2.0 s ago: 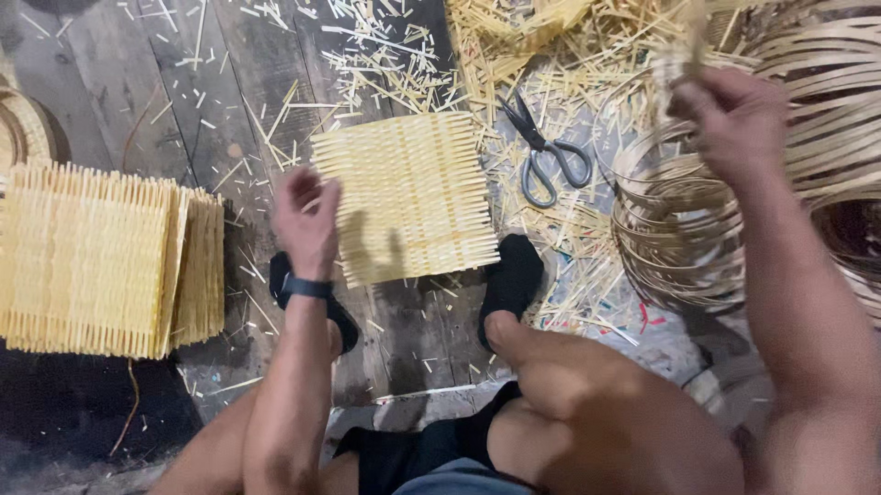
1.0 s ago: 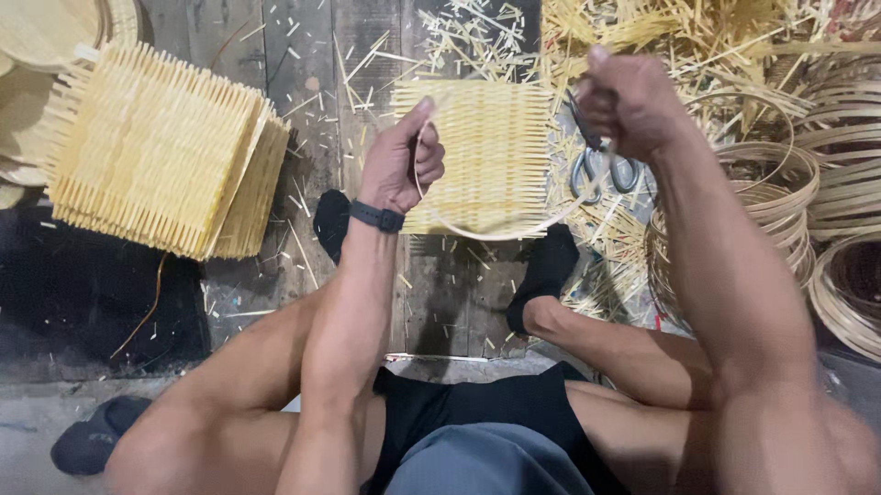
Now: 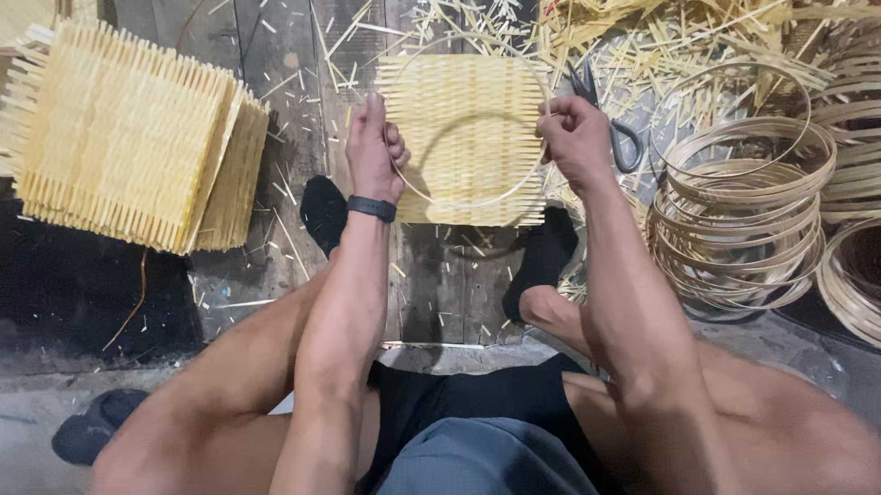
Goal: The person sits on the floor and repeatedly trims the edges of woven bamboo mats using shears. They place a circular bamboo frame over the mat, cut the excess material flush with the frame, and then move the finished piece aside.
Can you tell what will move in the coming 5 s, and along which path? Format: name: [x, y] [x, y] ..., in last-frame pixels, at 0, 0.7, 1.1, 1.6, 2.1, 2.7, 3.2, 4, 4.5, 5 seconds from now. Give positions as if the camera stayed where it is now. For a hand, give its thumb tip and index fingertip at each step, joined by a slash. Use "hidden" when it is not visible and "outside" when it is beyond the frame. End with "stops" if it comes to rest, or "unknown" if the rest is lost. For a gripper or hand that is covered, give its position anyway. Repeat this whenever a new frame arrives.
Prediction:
woven bamboo mat: [463, 139] [463, 139] [463, 139] [463, 139] [470, 126] [465, 131] [465, 117] [467, 130] [475, 157] [479, 110]
thin bamboo hoop: [465, 124] [465, 141] [467, 143] [465, 143] [464, 135] [464, 136] [464, 123] [465, 131] [471, 157] [478, 115]
round wooden mold with handle: hidden hidden hidden hidden hidden hidden hidden hidden [472, 155] [478, 116]
left hand: [377, 103]/[390, 105] [401, 140]/[392, 136] [404, 139]/[395, 137] [401, 142]/[393, 140] [460, 69]/[456, 67] [465, 60]/[450, 78] [428, 61]/[411, 48] [468, 95]/[452, 71] [442, 229]/[450, 210] [362, 137]/[355, 125]
right hand: [538, 118]/[542, 112] [529, 133]/[535, 130] [530, 132]/[537, 129] [523, 129]/[528, 129] [432, 204]/[431, 158] [490, 68]/[489, 81] [441, 46]/[446, 76] [646, 92]/[657, 97] [533, 195]/[550, 142] [451, 155]/[491, 70]

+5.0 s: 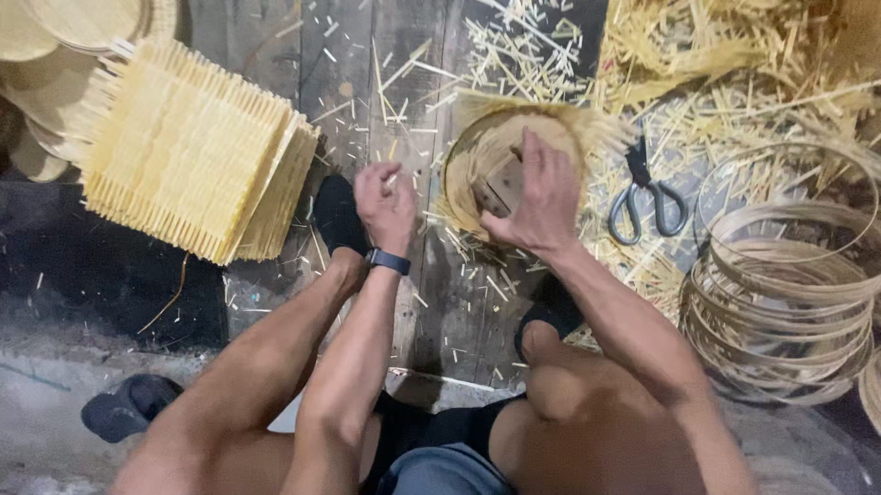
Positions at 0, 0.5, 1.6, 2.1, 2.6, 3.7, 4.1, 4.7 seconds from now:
woven bamboo mat: [516, 172] [517, 191] [508, 201] [511, 203] [513, 207] [511, 213] [505, 207] [504, 211]
thin bamboo hoop: [515, 173] [517, 192] [508, 198] [511, 201] [513, 202] [512, 213] [506, 207] [504, 213]
round wooden mold with handle: [515, 176] [518, 191] [511, 196] [513, 201] [517, 203] [515, 214] [508, 208] [506, 212]
black metal shears: [643, 186] [644, 181] [589, 212] [581, 195] [573, 187] [566, 188] [561, 189] [576, 200]
left hand: [401, 181]/[396, 169] [533, 216]/[493, 167] [527, 229]/[487, 163] [520, 236]/[502, 161] [499, 240]/[525, 170] [492, 256]/[541, 198] [532, 241]/[517, 193] [503, 257]/[528, 214]
right hand: [484, 207]/[533, 134] [612, 196]/[645, 177] [595, 228]/[619, 226] [590, 209]/[617, 200] [591, 205]/[612, 191] [588, 200]/[610, 185] [585, 202]/[602, 184] [600, 203]/[616, 195]

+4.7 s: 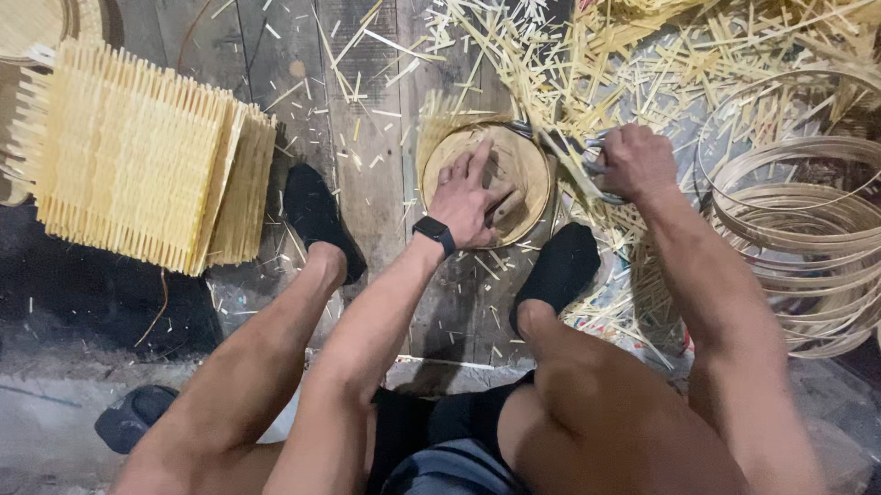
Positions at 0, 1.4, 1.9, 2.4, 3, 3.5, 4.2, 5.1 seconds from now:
woven bamboo mat: [486, 183] [492, 180] [490, 179] [496, 182] [492, 187] [490, 190] [502, 193] [507, 195]
thin bamboo hoop: [486, 184] [492, 181] [490, 180] [496, 184] [492, 189] [490, 190] [502, 193] [507, 195]
round wooden mold with handle: [487, 184] [490, 180] [490, 180] [497, 186] [495, 189] [491, 191] [502, 196] [505, 198]
black metal shears: [575, 151] [577, 178] [577, 164] [569, 150] [580, 151] [570, 151] [651, 137] [656, 145]
left hand: [489, 233]/[512, 184] [509, 188]/[456, 154] [535, 190]/[454, 151] [519, 228]/[497, 145] [497, 233]/[515, 152] [473, 233]/[522, 169] [483, 163]/[459, 142] [479, 146]/[473, 136]
right hand: [599, 157]/[617, 146] [585, 202]/[613, 185] [583, 181]/[615, 185] [588, 174]/[617, 164] [599, 163]/[628, 155] [580, 171]/[611, 150] [623, 178]/[679, 153] [556, 170]/[565, 172]

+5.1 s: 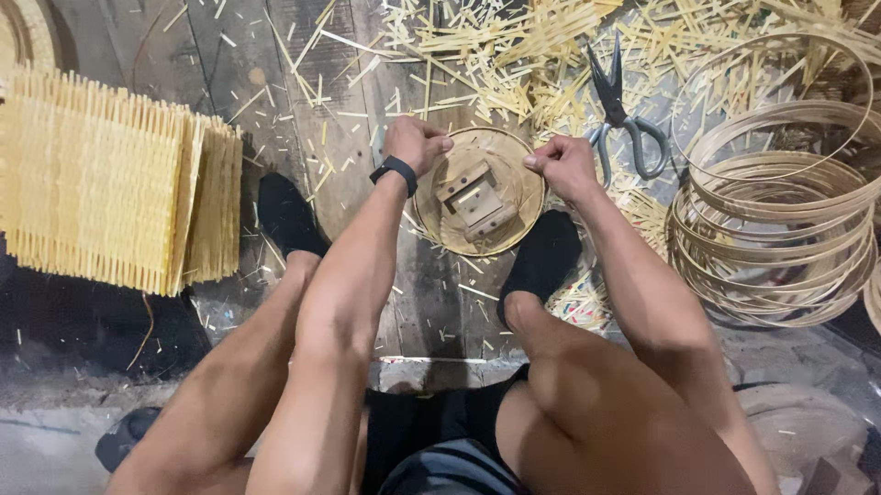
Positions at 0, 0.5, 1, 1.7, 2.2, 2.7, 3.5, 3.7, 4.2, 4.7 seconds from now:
woven bamboo mat: [478, 191] [476, 194] [472, 167] [450, 187] [416, 184] [403, 191] hidden hidden hidden hidden
thin bamboo hoop: [478, 191] [476, 194] [472, 167] [450, 187] [416, 184] [403, 191] hidden hidden hidden hidden
round wooden mold with handle: [476, 194] [476, 197] [471, 167] [466, 186] [481, 198] [545, 186] [450, 193] [444, 188] [430, 174] hidden
woven bamboo mat: [91, 179] [91, 179] [91, 179] [91, 179] [91, 179] [91, 179] [91, 179] [91, 179] [71, 189] [434, 164]
left hand: [447, 144]/[440, 134] [422, 199]/[423, 204] [439, 220]/[451, 223] [413, 204]/[415, 186] [346, 174]/[362, 187] [349, 204]/[346, 202] [415, 169]/[413, 163] [336, 177]/[318, 160] [104, 197]/[116, 202] [451, 259]/[454, 241]
right hand: [528, 161]/[537, 162] [535, 192]/[538, 192] [520, 203]/[518, 211] [453, 217]/[488, 145] [513, 192]/[493, 171] [591, 189]/[574, 161] [530, 168]/[499, 164] [497, 191]/[490, 185] [494, 187]/[488, 190] [500, 173]/[503, 160]

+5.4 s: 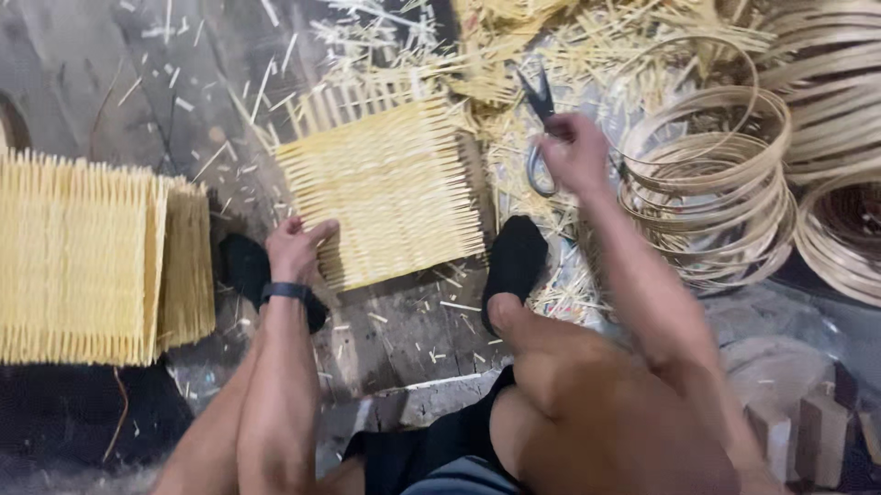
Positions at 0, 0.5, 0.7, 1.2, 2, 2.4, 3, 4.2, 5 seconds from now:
woven bamboo mat: [381, 188] [382, 206] [382, 206] [382, 206] [382, 206] [382, 206] [382, 206] [398, 194] [382, 216]
thin bamboo hoop: [681, 99] [664, 108] [535, 225] [392, 233] [383, 202] [387, 204] [387, 211] [385, 207] [379, 214]
left hand: [332, 224]/[321, 214] [297, 206]/[240, 188] [426, 247]/[400, 208] [273, 201]/[292, 231] [322, 220]/[313, 216] [328, 219]/[317, 212] [330, 233]/[320, 229] [346, 145]/[350, 144] [338, 146]/[318, 141]
right hand: [537, 139]/[551, 123] [635, 134]/[641, 136] [581, 192]/[572, 186] [461, 125]/[477, 171] [444, 178]/[449, 168] [450, 182]/[453, 174] [447, 181]/[450, 176] [371, 276]/[356, 231] [333, 132]/[351, 131]

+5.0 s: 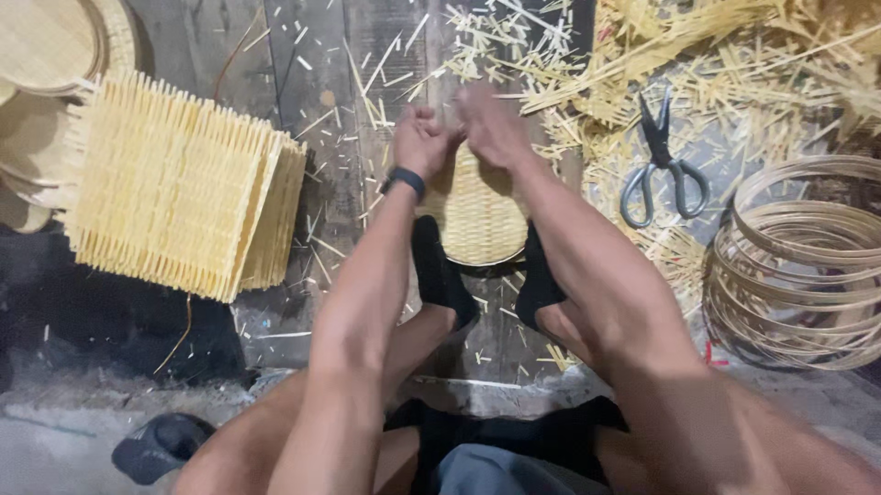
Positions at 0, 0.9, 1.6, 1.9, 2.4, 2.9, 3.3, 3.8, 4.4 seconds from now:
round wooden mold with handle: hidden hidden [499, 206] [506, 185] [522, 178] [528, 185] [523, 182] [535, 187] [540, 195]
black metal shears: [661, 161] [661, 161] [661, 161] [661, 161] [661, 161] [659, 170] [655, 186] [615, 178] [603, 160]
woven bamboo mat: [479, 199] [484, 137] [496, 198] [507, 180] [519, 172] [516, 184] [509, 181] [522, 189] [523, 192]
thin bamboo hoop: [479, 197] [487, 165] [500, 206] [509, 183] [522, 175] [525, 185] [521, 181] [535, 186] [537, 192]
left hand: [455, 119]/[435, 109] [487, 163]/[468, 135] [405, 204]/[398, 185] [392, 184]/[385, 166] [443, 184]/[431, 162] [512, 210]/[510, 149] [548, 206]/[495, 145] [556, 216]/[523, 147] [546, 220]/[547, 148]
right hand: [463, 105]/[473, 107] [756, 179]/[768, 192] [499, 251]/[473, 170] [508, 229]/[505, 160] [502, 219]/[513, 144] [631, 220]/[677, 199] [635, 230]/[643, 217] [635, 195]/[647, 190] [615, 180]/[643, 167]

